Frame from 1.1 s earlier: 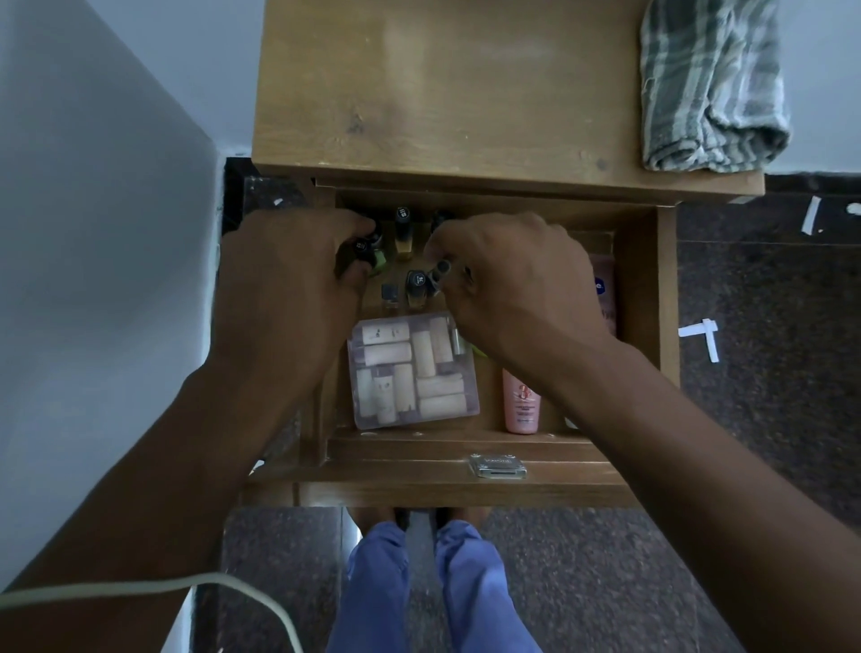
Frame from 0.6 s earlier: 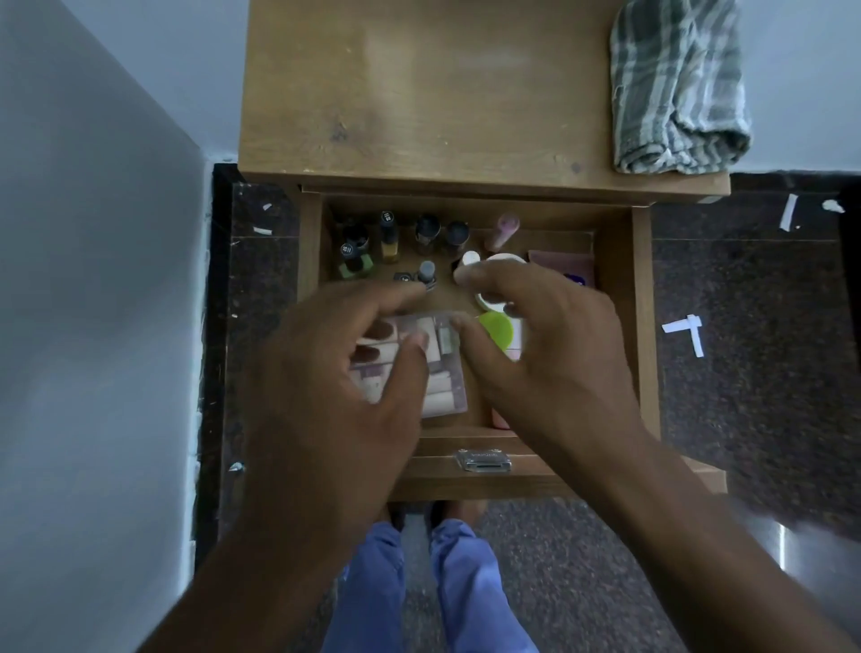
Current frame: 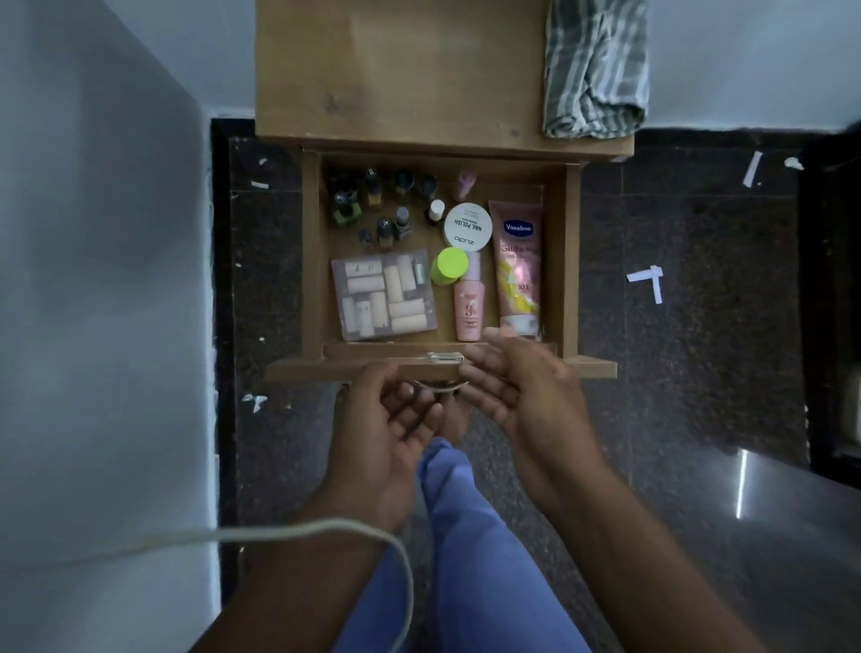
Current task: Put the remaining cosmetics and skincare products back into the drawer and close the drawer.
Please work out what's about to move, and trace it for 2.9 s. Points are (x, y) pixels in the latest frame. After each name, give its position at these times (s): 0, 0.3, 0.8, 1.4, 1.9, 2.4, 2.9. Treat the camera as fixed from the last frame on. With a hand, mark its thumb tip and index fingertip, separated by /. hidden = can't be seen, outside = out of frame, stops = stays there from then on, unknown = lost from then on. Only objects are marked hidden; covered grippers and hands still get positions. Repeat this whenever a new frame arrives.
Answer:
wooden drawer: (441, 269) (441, 269) (443, 258) (443, 211) (445, 182) (436, 162) (439, 150)
left hand: (402, 362)/(415, 378) (361, 356)/(395, 375) (314, 314)/(388, 328) (296, 204)/(381, 240) (300, 123)/(373, 170) (296, 71)/(381, 130) (329, 69)/(369, 145)
right hand: (502, 335)/(479, 337) (517, 361)/(491, 385) (538, 320)/(493, 336) (544, 240)/(500, 284) (555, 163)/(506, 212) (558, 95)/(503, 148) (558, 66)/(508, 132)

